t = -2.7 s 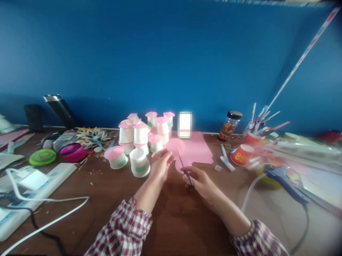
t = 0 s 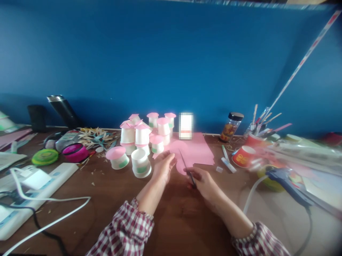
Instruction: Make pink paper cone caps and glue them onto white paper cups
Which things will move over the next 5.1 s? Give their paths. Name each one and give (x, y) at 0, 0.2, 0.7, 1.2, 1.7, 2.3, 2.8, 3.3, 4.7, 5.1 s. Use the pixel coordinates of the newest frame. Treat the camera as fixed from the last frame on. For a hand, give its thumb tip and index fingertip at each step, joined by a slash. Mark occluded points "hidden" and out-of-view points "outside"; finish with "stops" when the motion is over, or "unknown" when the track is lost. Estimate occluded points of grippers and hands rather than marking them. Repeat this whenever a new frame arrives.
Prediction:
dark-handled scissors: (188, 171) (187, 171) (205, 158) (205, 154) stops
pink paper circle: (178, 150) (178, 150) (177, 149) (180, 150) (187, 180) (187, 184) (187, 185) (188, 188) (185, 190) (184, 191)
white glue stick: (229, 165) (229, 165) (229, 165) (229, 165) (229, 165) (227, 163) (226, 159) (213, 168) (196, 186) (188, 188)
left hand: (176, 153)/(172, 152) (175, 153)/(171, 152) (174, 152)/(170, 151) (177, 154)/(174, 153) (184, 171)/(180, 164) (181, 182)/(182, 175) (181, 182)/(184, 178) (183, 186)/(183, 187) (182, 184)/(188, 186) (181, 184)/(186, 187)
right hand: (186, 177)/(184, 171) (186, 178)/(184, 171) (206, 162)/(208, 160) (204, 153)/(203, 155) (192, 175)/(192, 168) (229, 164)/(231, 163) (227, 162)/(227, 158) (216, 171)/(213, 166) (196, 183)/(196, 186) (186, 190)/(189, 191)

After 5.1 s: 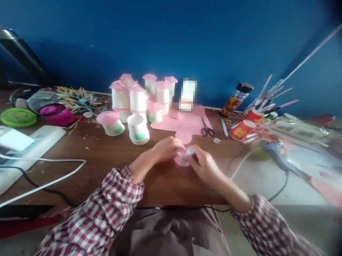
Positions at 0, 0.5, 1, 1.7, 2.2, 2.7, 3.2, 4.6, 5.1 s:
white glue stick: (189, 154) (185, 155) (187, 155) (189, 158) (186, 156) (188, 157) (186, 156) (208, 141) (216, 125)
left hand: (180, 152)/(184, 154) (179, 153)/(179, 156) (181, 153)/(184, 154) (181, 153)/(186, 152) (182, 153)/(185, 153) (181, 153)/(185, 152) (181, 153)/(185, 153) (180, 153)/(187, 148) (182, 150)/(184, 145)
right hand: (186, 156)/(188, 157) (181, 158)/(183, 157) (184, 157)/(187, 159) (189, 157)/(190, 160) (184, 159)/(185, 158) (186, 158)/(187, 158) (184, 158)/(185, 157) (210, 140)/(208, 140) (219, 126)/(221, 124)

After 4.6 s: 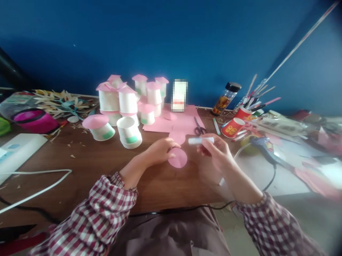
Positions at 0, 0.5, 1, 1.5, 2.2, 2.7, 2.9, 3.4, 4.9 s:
pink paper circle: (178, 158) (176, 157) (175, 157) (177, 156) (177, 129) stops
white glue stick: (201, 141) (208, 124) (209, 125) stops
left hand: (174, 155)/(181, 149) (176, 151)/(178, 146) (173, 148)/(170, 148) (173, 141)/(172, 146) (173, 137)/(171, 138) (174, 138)/(172, 139) (175, 138)/(173, 138) (177, 136)/(176, 137) (177, 135)/(175, 135)
right hand: (202, 140)/(201, 139) (211, 125)/(213, 123) (203, 129)/(204, 127) (182, 153)/(185, 151) (184, 135)/(185, 137) (184, 137)/(186, 143) (184, 136)/(185, 142) (184, 134)/(182, 138) (180, 137)/(181, 138)

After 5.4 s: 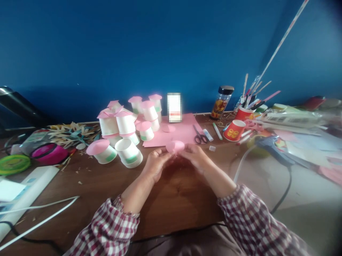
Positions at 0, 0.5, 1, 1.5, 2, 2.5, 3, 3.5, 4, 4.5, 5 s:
pink paper circle: (175, 146) (173, 146) (173, 148) (171, 148) (172, 151) (174, 150) (172, 151) (172, 149) (174, 129) (170, 129) (170, 129)
left hand: (175, 152)/(173, 148) (176, 150)/(174, 142) (163, 141)/(168, 141) (171, 148)/(162, 141) (171, 148)/(167, 142) (173, 148)/(172, 145) (170, 147)/(165, 142) (171, 149)/(164, 141) (166, 144)/(168, 146) (161, 143)/(163, 144) (164, 145)/(162, 142)
right hand: (176, 152)/(179, 150) (176, 152)/(179, 148) (177, 153)/(179, 148) (173, 155)/(174, 150) (171, 160)/(175, 150) (174, 155)/(177, 146) (172, 157)/(175, 149) (173, 154)/(176, 149) (177, 129)/(179, 126) (180, 134)/(181, 131) (179, 153)/(183, 143)

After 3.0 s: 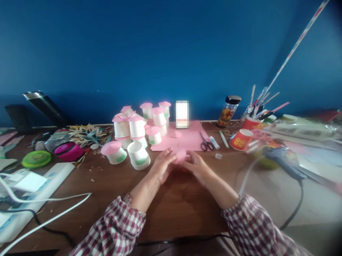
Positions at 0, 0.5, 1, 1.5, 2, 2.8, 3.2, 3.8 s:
pink paper circle: (180, 156) (179, 154) (182, 135) (177, 134) stops
pink paper circle: hidden hidden (182, 155) (182, 155) (185, 154) (188, 143) (185, 147) (187, 162)
left hand: (178, 152)/(173, 147) (178, 154)/(172, 146) (174, 149)/(175, 151) (169, 148)/(171, 149) (172, 149)/(170, 147) (172, 150)/(172, 146) unknown
right hand: (180, 162)/(182, 155) (181, 159)/(183, 154) (184, 135)/(187, 133) (187, 140)/(188, 137) (186, 159)/(190, 149) (194, 144)/(196, 148) (186, 148)/(188, 149) (185, 153)/(183, 149)

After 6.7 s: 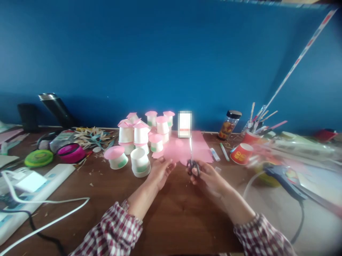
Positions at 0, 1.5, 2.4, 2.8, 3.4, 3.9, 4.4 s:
dark-handled scissors: (192, 161) (187, 179) stops
right hand: (194, 170)/(190, 162) (184, 182)/(182, 178) stops

